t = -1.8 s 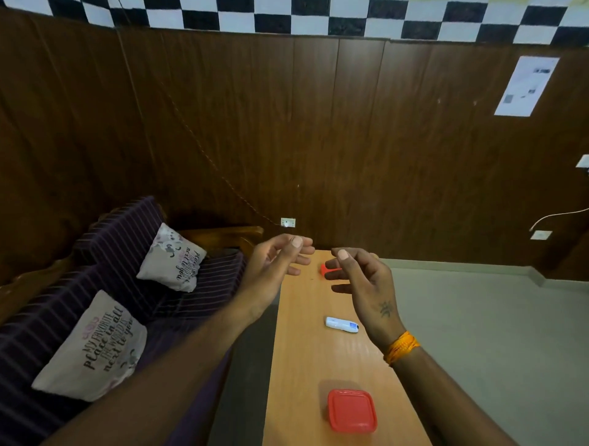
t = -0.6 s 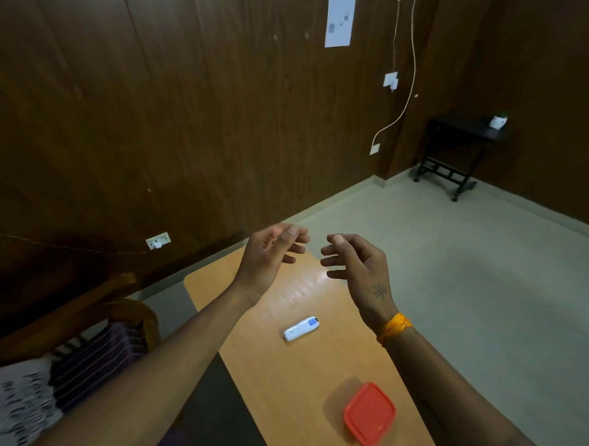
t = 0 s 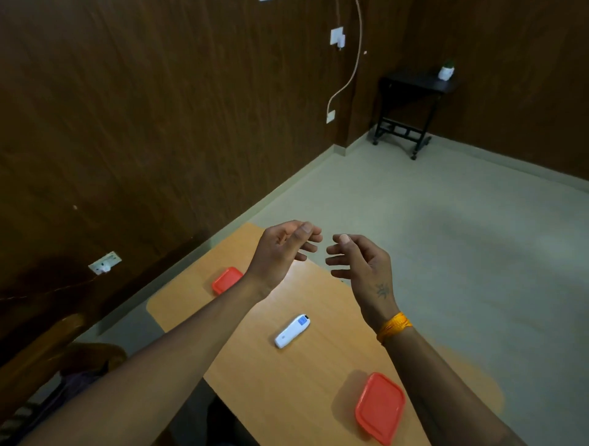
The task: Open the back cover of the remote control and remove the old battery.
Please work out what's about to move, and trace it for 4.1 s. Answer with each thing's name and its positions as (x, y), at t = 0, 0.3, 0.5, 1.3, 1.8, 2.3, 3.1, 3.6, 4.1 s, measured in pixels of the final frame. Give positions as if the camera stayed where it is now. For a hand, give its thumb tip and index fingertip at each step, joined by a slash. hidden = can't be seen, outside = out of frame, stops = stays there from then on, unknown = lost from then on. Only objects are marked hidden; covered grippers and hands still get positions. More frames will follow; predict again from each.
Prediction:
white remote control: (292, 331) (292, 331) (292, 331) (292, 331) (292, 331) (282, 340) (265, 372) (265, 371) (261, 365)
white battery cover: (284, 338) (284, 338) (284, 338) (284, 338) (284, 338) (274, 351) (256, 386) (254, 387) (251, 381)
left hand: (304, 223)/(317, 230) (294, 204)/(305, 217) (288, 203)/(299, 219) (279, 299)/(280, 303) (279, 324)/(285, 320) (270, 348)/(277, 341) (258, 370)/(261, 376) (258, 372)/(262, 371) (257, 362)/(258, 363)
right hand: (347, 236)/(334, 241) (326, 226)/(317, 230) (316, 228)/(308, 230) (297, 323)/(292, 322) (292, 335)/(290, 337) (273, 347)/(284, 344) (261, 375)/(258, 380) (259, 378)/(260, 376) (241, 377)/(259, 378)

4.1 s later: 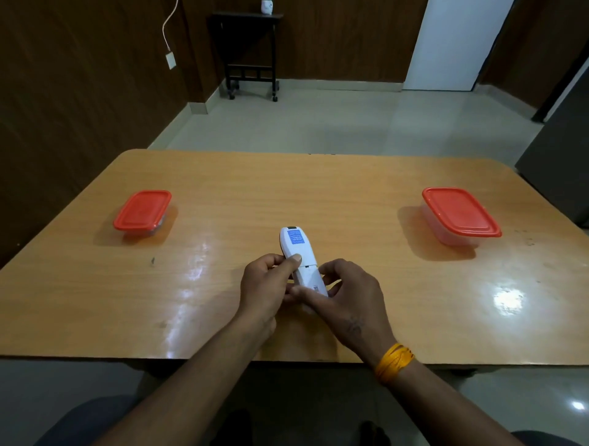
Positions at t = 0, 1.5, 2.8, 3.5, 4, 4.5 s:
white remote control: (303, 262) (296, 275) (296, 278) (294, 268) stops
white battery cover: (314, 281) (340, 277) stops
left hand: (297, 256)/(297, 264) (292, 281)/(294, 278) (288, 279)/(291, 262) (281, 277)/(293, 268) (284, 279)/(292, 264) (326, 276)/(324, 268)
right hand: (294, 286)/(319, 274) (302, 284)/(306, 284) (299, 290)/(301, 288) (298, 296)/(294, 291) (292, 291)/(298, 288) (355, 289)/(357, 292)

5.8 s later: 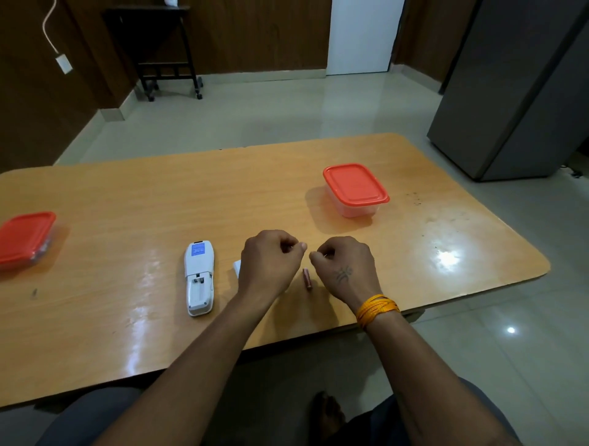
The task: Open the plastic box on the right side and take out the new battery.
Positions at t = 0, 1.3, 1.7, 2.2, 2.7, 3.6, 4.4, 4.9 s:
large clear plastic box: (353, 203) (325, 208) (314, 216) (315, 216) (314, 200) stops
large red lid: (355, 184) (332, 187) (319, 192) (320, 193) (379, 193) (376, 221) stops
red battery: hidden (295, 272) (295, 272) (295, 272) (295, 272) hidden (286, 226) hidden
red battery: (307, 279) (307, 279) (307, 279) (307, 279) (307, 279) (307, 279) (317, 220) hidden
left hand: (301, 240)/(297, 241) (344, 217)/(305, 183) (334, 222)/(288, 186) (328, 232)/(287, 189) (310, 226)/(277, 201) (297, 256)/(288, 260) (286, 230)/(276, 242) (290, 207)/(294, 207)
right hand: (314, 250)/(318, 256) (345, 208)/(350, 201) (326, 210)/(326, 204) (341, 216)/(339, 203) (399, 193)/(401, 186) (340, 233)/(344, 236) (318, 225)/(332, 244) (322, 203)/(325, 201)

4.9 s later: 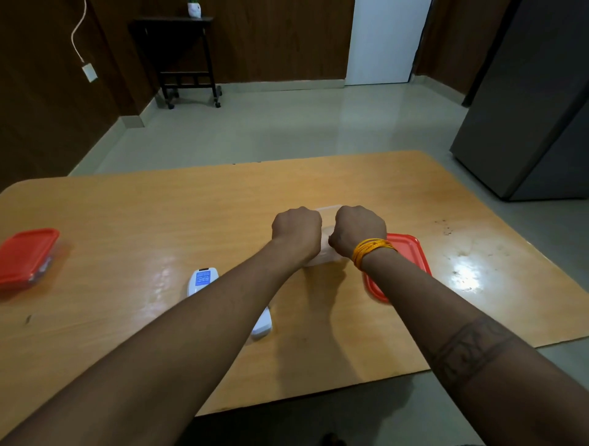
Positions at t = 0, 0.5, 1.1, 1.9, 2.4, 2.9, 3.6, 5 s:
large clear plastic box: (326, 237) (326, 237) (326, 237) (326, 237) (326, 237) (332, 254) (320, 278) (320, 304)
large red lid: (402, 261) (402, 261) (412, 269) (339, 225) (327, 231) (329, 228) (319, 245) (317, 281)
left hand: (303, 235)/(308, 235) (354, 239)/(344, 236) (392, 288)/(379, 278) (303, 218)/(296, 229) (294, 230)/(285, 240) (298, 230)/(289, 230) (290, 230)/(294, 254) (296, 223)/(293, 264)
right hand: (339, 231)/(343, 230) (397, 241)/(400, 242) (418, 273)/(429, 278) (380, 224)/(384, 219) (364, 220)/(367, 220) (364, 223)/(365, 225) (346, 226)/(332, 245) (346, 223)/(343, 268)

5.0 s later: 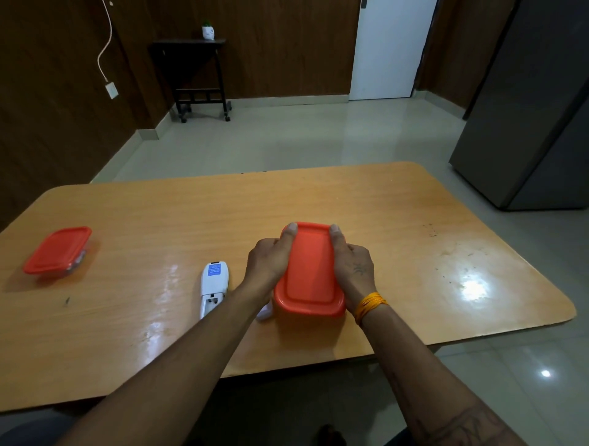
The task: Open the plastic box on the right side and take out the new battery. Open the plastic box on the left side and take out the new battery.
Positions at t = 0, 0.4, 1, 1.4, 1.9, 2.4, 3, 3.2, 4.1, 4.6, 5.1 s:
large clear plastic box: (310, 283) (335, 261) (400, 206) (412, 181) (411, 177) stops
large red lid: (310, 269) (334, 247) (398, 193) (410, 167) (411, 163) stops
small clear plastic box: (63, 263) (63, 263) (63, 263) (63, 263) (63, 263) (63, 263) (63, 263) (63, 263) (48, 269) (36, 271) (33, 311)
small red lid: (58, 250) (58, 250) (58, 250) (58, 250) (58, 250) (58, 250) (58, 250) (58, 250) (41, 249) (38, 253) (38, 292)
left hand: (294, 221)/(291, 256) (305, 251)/(301, 264) (386, 207)/(385, 203) (406, 176)/(399, 173) (404, 168)/(393, 168) (386, 186)/(386, 183) (258, 216)/(268, 215) (182, 235)/(196, 233) (31, 273)/(23, 261) (30, 274)/(8, 257) (68, 309)/(30, 289)
right hand: (336, 222)/(334, 261) (363, 226)/(359, 251) (423, 209)/(427, 196) (430, 175)/(432, 169) (433, 169)/(442, 166) (412, 190)/(409, 186) (305, 222)/(294, 221) (243, 241)/(231, 241) (65, 275)/(66, 255) (62, 268)/(62, 261) (55, 305)/(59, 297)

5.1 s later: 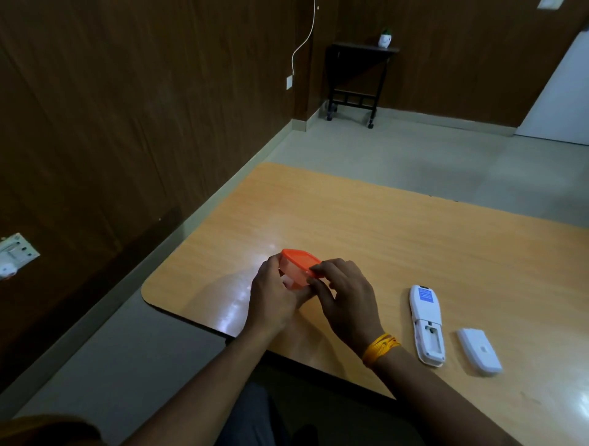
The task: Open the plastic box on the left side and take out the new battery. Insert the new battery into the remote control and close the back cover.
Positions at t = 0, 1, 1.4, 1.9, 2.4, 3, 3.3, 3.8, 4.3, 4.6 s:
small clear plastic box: (294, 275) (299, 277) (294, 277) (281, 266) stops
small red lid: (302, 261) (311, 252) (310, 246) (344, 284) (325, 293) (335, 295) stops
blue battery: hidden (305, 281) (305, 281) (305, 281) (305, 281) (275, 256) (283, 258) (519, 376) (574, 402) (550, 386)
left hand: (317, 284)/(284, 252) (316, 294)/(285, 266) (312, 292)/(278, 268) (295, 288)/(250, 269) (294, 289)/(241, 262) (293, 288)/(240, 258) (293, 286)/(234, 258) (367, 310)/(329, 257) (446, 363)/(423, 317) (436, 358)/(420, 317)
right hand: (315, 278)/(316, 272) (326, 243)/(323, 248) (329, 265)/(327, 261) (364, 267)/(363, 271) (323, 263)/(333, 259) (298, 256)/(301, 254) (298, 259)/(308, 264) (401, 299)/(404, 297) (445, 332)/(453, 329) (430, 333)/(434, 325)

